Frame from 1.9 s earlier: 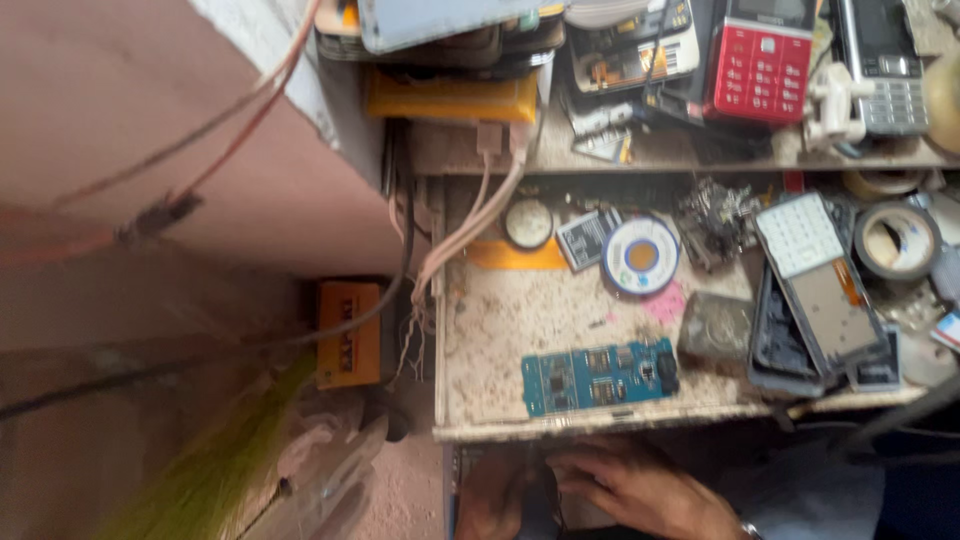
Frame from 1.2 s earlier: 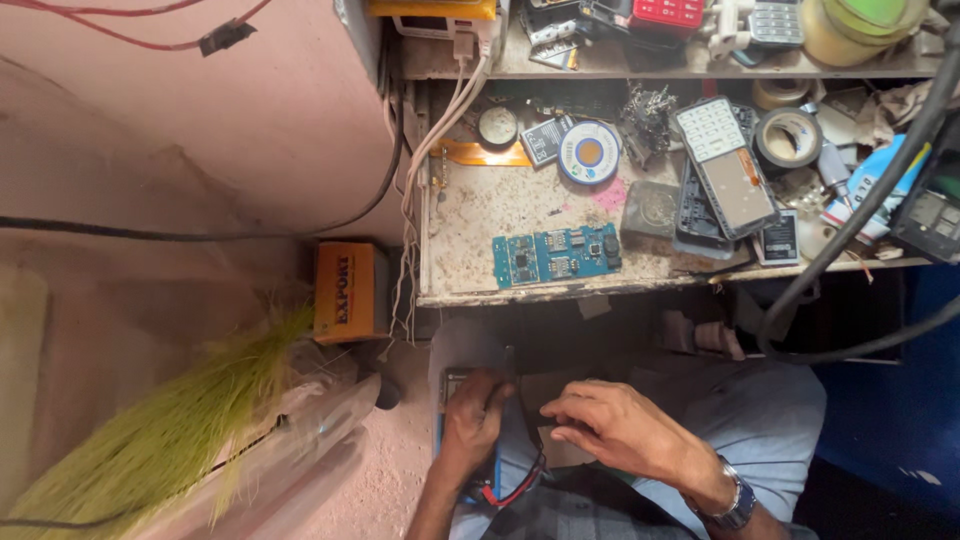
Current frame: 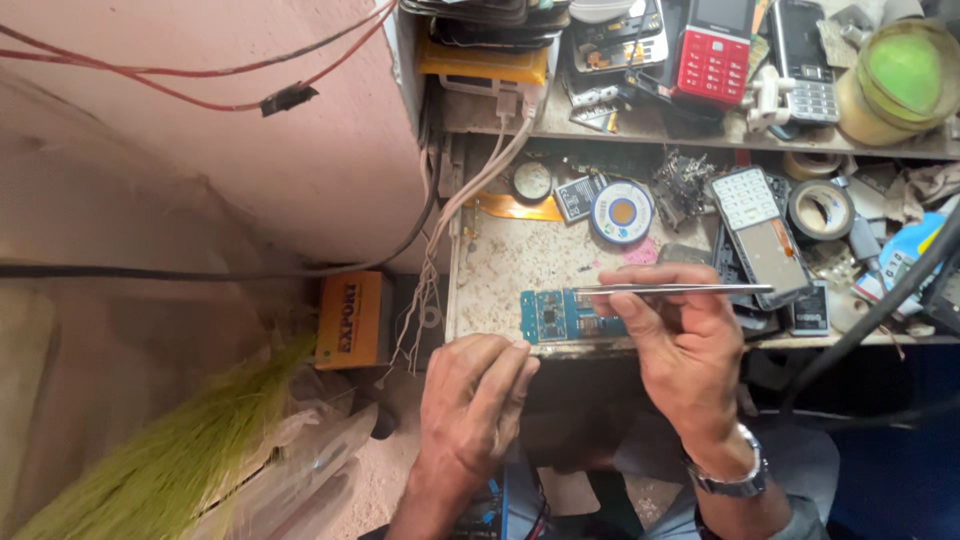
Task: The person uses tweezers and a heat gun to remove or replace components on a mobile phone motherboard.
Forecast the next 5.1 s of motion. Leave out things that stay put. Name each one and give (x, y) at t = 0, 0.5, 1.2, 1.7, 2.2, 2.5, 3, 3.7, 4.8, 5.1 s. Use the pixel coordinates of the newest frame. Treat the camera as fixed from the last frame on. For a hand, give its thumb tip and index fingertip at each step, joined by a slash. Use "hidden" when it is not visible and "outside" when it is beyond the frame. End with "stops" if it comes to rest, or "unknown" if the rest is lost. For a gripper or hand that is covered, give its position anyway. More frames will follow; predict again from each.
metal tweezers: (674, 289) (621, 282) stops
left hand: (533, 364)/(524, 343) (536, 356)/(534, 321) stops
right hand: (622, 299)/(636, 274) (578, 285)/(589, 272) stops

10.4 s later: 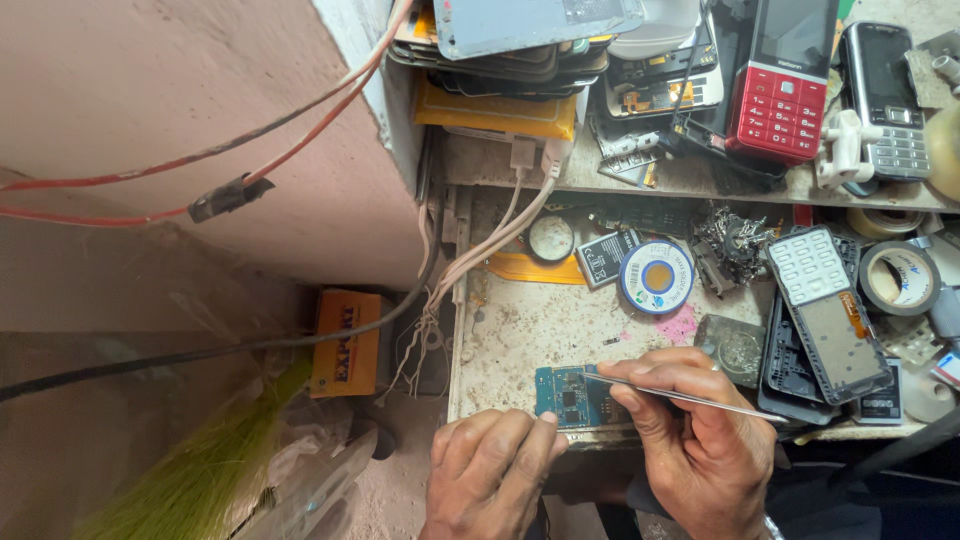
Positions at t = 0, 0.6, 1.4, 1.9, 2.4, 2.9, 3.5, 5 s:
metal tweezers: (682, 396) (680, 397) (680, 395) (687, 396) (687, 396) (691, 396) (698, 403) (704, 411)
right hand: (614, 388)/(638, 371) (615, 388)/(633, 372) (617, 386)/(639, 369) (619, 389)/(644, 370) (621, 388)/(647, 369) (624, 387)/(649, 371) (641, 396)/(659, 381) (646, 400)/(668, 386)

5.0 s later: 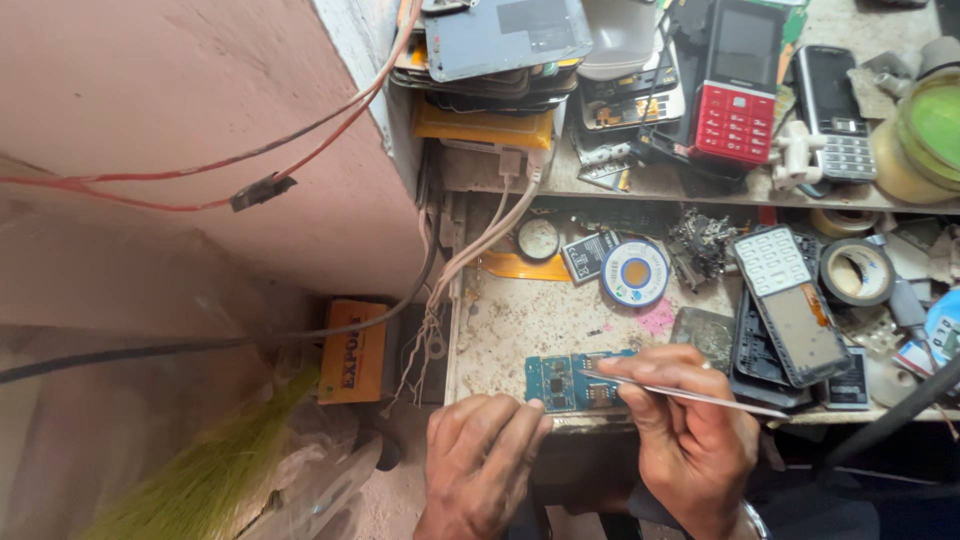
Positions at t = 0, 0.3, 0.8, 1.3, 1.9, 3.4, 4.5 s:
metal tweezers: (678, 393) (698, 406) (660, 433) (685, 408) (653, 390) (655, 385) (656, 380)
left hand: (548, 421)/(537, 405) (557, 421)/(540, 407) (560, 450)/(547, 436) (559, 421)/(543, 411) stops
right hand: (627, 386)/(645, 371) (638, 395)/(666, 377) (685, 436)/(677, 411) (630, 388)/(648, 377) (602, 379)/(617, 363) (606, 376)/(619, 353) (606, 375)/(618, 354)

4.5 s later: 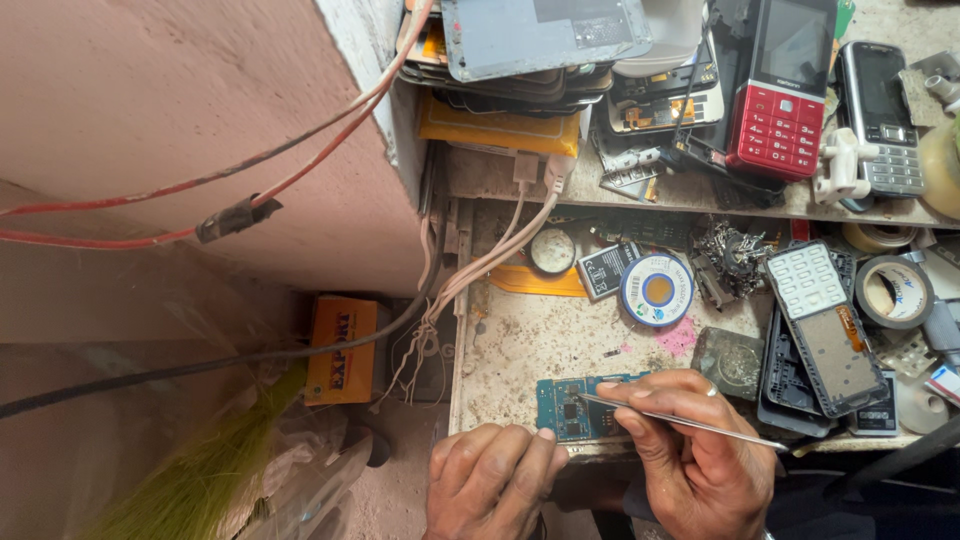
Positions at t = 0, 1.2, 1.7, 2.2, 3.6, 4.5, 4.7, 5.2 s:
metal tweezers: (679, 420) (683, 410) (675, 409) (673, 409) (669, 393) (669, 394) (669, 393) (672, 402)
right hand: (623, 409)/(638, 390) (625, 405)/(642, 390) (620, 405)/(633, 392) (615, 405)/(632, 398) (616, 391)/(629, 375) (617, 393)/(629, 376) (616, 392)/(628, 379) (614, 401)/(628, 384)

